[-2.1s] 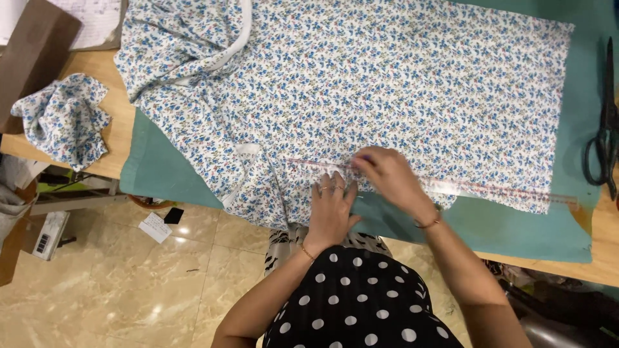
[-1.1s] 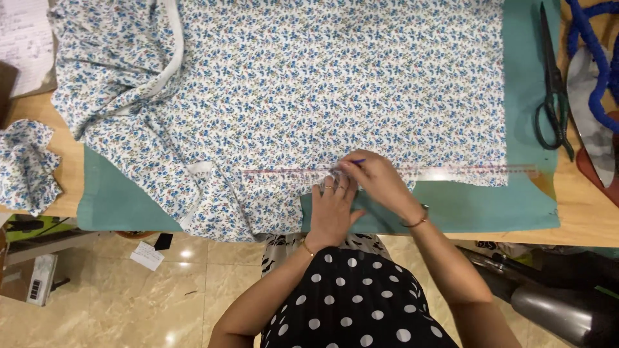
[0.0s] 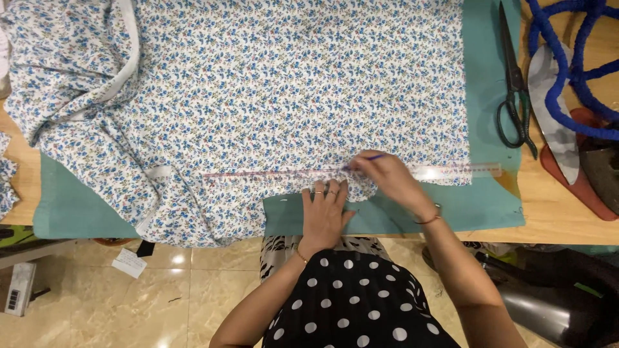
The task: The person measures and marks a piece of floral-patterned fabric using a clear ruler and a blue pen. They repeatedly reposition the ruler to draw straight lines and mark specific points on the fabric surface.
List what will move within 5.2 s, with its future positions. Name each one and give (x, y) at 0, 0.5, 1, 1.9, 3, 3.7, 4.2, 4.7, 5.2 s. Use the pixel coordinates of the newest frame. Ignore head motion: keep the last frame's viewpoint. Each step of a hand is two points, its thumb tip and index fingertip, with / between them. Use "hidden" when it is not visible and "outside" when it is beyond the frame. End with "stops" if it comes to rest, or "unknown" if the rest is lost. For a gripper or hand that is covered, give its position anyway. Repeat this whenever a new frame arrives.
blue pen: (366, 160) (371, 165) (436, 160) (445, 158) (392, 163) (417, 159) (507, 158) (499, 181) (468, 191)
left hand: (354, 212)/(343, 181) (385, 210)/(376, 178) (385, 211)/(378, 176) (413, 212)/(404, 180) (414, 217)/(411, 185) (419, 218)/(413, 178) (421, 218)/(418, 176) (357, 189)/(349, 171) (348, 188)/(342, 179)
right hand: (358, 161)/(351, 164) (373, 161)/(369, 162) (424, 159)/(414, 165) (436, 156)/(425, 163) (394, 162)/(395, 162) (419, 160)/(422, 158) (493, 154)/(483, 159) (492, 173)/(483, 172) (468, 192)/(468, 184)

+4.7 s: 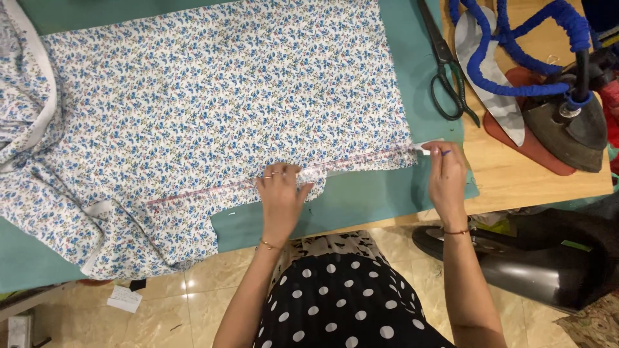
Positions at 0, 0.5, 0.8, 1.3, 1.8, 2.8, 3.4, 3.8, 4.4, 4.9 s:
clear ruler: (302, 173) (303, 180) (305, 206) (290, 217) (293, 192) (298, 169) (298, 162) stops
blue pen: (444, 153) (416, 168) (373, 208) (334, 252) (326, 247) (307, 217) (302, 206) (303, 204) (314, 234) (315, 238)
left hand: (312, 186)/(299, 170) (303, 186)/(294, 179) (314, 210)/(310, 207) (292, 216)/(286, 202) (282, 195)/(276, 160) (286, 161)/(282, 126) (286, 150)/(283, 117) stops
right hand: (435, 146)/(428, 146) (416, 170)/(414, 161) (377, 209)/(379, 195) (331, 246)/(331, 239) (320, 244)/(320, 239) (298, 217)/(315, 201) (297, 205)/(314, 190) (297, 209)/(312, 192) (304, 236)/(321, 228) (306, 245)/(324, 229)

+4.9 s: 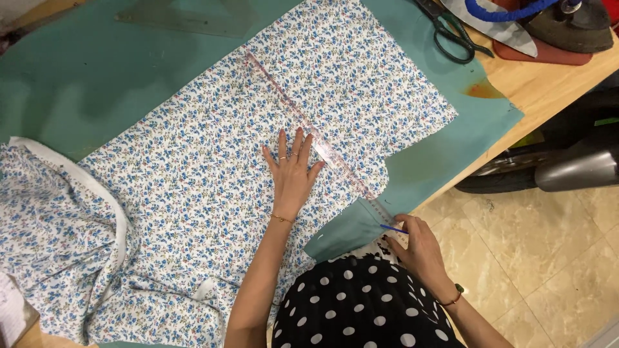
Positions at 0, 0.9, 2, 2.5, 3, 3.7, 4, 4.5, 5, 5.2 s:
clear ruler: (344, 169) (345, 168) (344, 167) (345, 172) (350, 174) (348, 164) (348, 164) (347, 163) (346, 158) (344, 155)
blue pen: (394, 229) (394, 239) (393, 240) (394, 210) (343, 66) (278, 39) (275, 39) (271, 41) (292, 48) (297, 58)
left hand: (325, 163)/(310, 137) (327, 165)/(309, 136) (326, 163)/(308, 135) (323, 159)/(307, 136) (281, 97)/(263, 75) (290, 96)/(262, 58) (291, 96)/(263, 57) (290, 95)/(265, 58) (280, 96)/(277, 82) (289, 105)/(283, 92)
right hand: (389, 240)/(398, 217) (386, 237)/(393, 222) (387, 238)/(390, 222) (392, 200)/(388, 191) (325, 66)/(312, 71) (268, 39)/(270, 40) (266, 39)/(268, 39) (266, 38)/(268, 38) (283, 48)/(285, 50) (288, 59)/(289, 61)

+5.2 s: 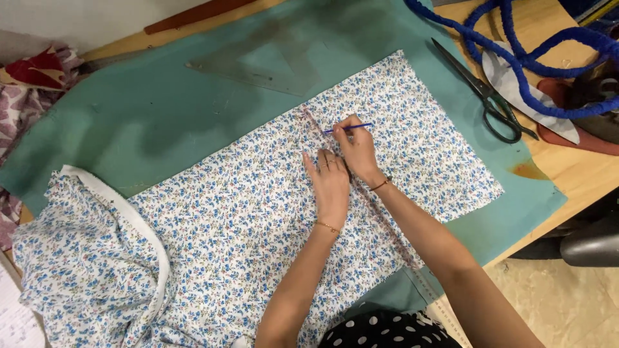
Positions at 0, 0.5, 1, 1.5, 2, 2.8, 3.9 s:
clear ruler: (389, 230) (393, 233) (393, 233) (395, 231) (395, 231) (394, 232) (395, 248)
blue pen: (347, 128) (355, 138) (355, 138) (356, 139) (357, 139) (360, 138) (427, 221)
left hand: (334, 171)/(330, 157) (342, 170)/(332, 154) (340, 170)/(334, 157) (341, 172)/(335, 157) (344, 169)/(337, 154) (342, 171)/(337, 158) (385, 245)/(374, 229)
right hand: (338, 127)/(339, 129) (344, 137)/(346, 139) (345, 138)/(347, 139) (346, 138)/(348, 139) (349, 138)/(349, 139) (351, 138)/(351, 138) (412, 216)/(412, 216)

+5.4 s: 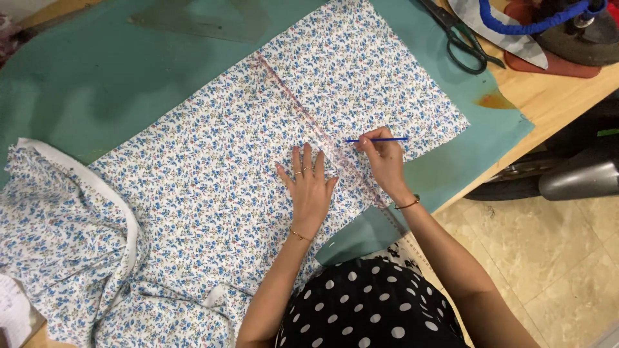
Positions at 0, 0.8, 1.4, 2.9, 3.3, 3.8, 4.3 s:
clear ruler: (356, 178) (365, 184) (364, 184) (363, 183) (361, 183) (363, 184) (242, 169)
blue pen: (377, 139) (342, 119) (343, 118) (396, 132) (420, 224) (410, 241) (386, 239)
left hand: (338, 177)/(320, 154) (333, 153)/(319, 136) (332, 153)/(320, 137) (336, 152)/(322, 136) (333, 149)/(319, 135) (332, 149)/(312, 131) (314, 210)/(319, 194)
right hand: (363, 139)/(364, 139) (331, 120)/(332, 120) (332, 119)/(333, 118) (384, 130)/(377, 132) (417, 226)/(415, 219) (400, 247)/(408, 224) (374, 245)/(375, 222)

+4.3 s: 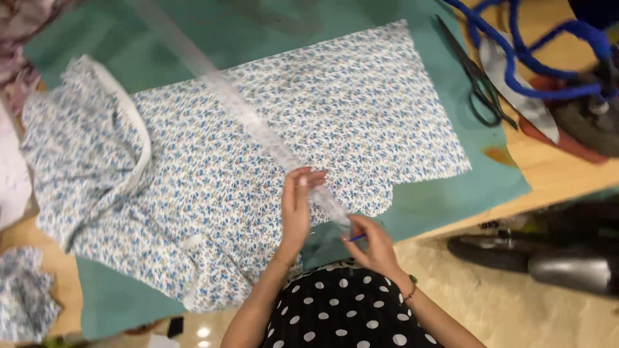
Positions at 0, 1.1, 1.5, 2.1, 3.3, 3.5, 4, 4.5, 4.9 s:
clear ruler: (253, 124) (300, 240) (301, 245) (303, 250) (311, 247) (309, 246) (309, 240) stops
blue pen: (357, 237) (312, 187) (300, 184) (288, 183) (289, 182) (307, 130) (282, 121) stops
left hand: (302, 178)/(311, 169) (307, 267)/(308, 270) (310, 273)/(312, 280) (315, 277)/(318, 285) (287, 201)/(281, 192) (283, 191)/(277, 182) (269, 167)/(260, 143) stops
right hand: (345, 240)/(353, 218) (318, 190)/(303, 177) (304, 185)/(290, 173) (294, 185)/(278, 172) (292, 179)/(279, 172) (294, 129)/(287, 137) (272, 123)/(278, 128) stops

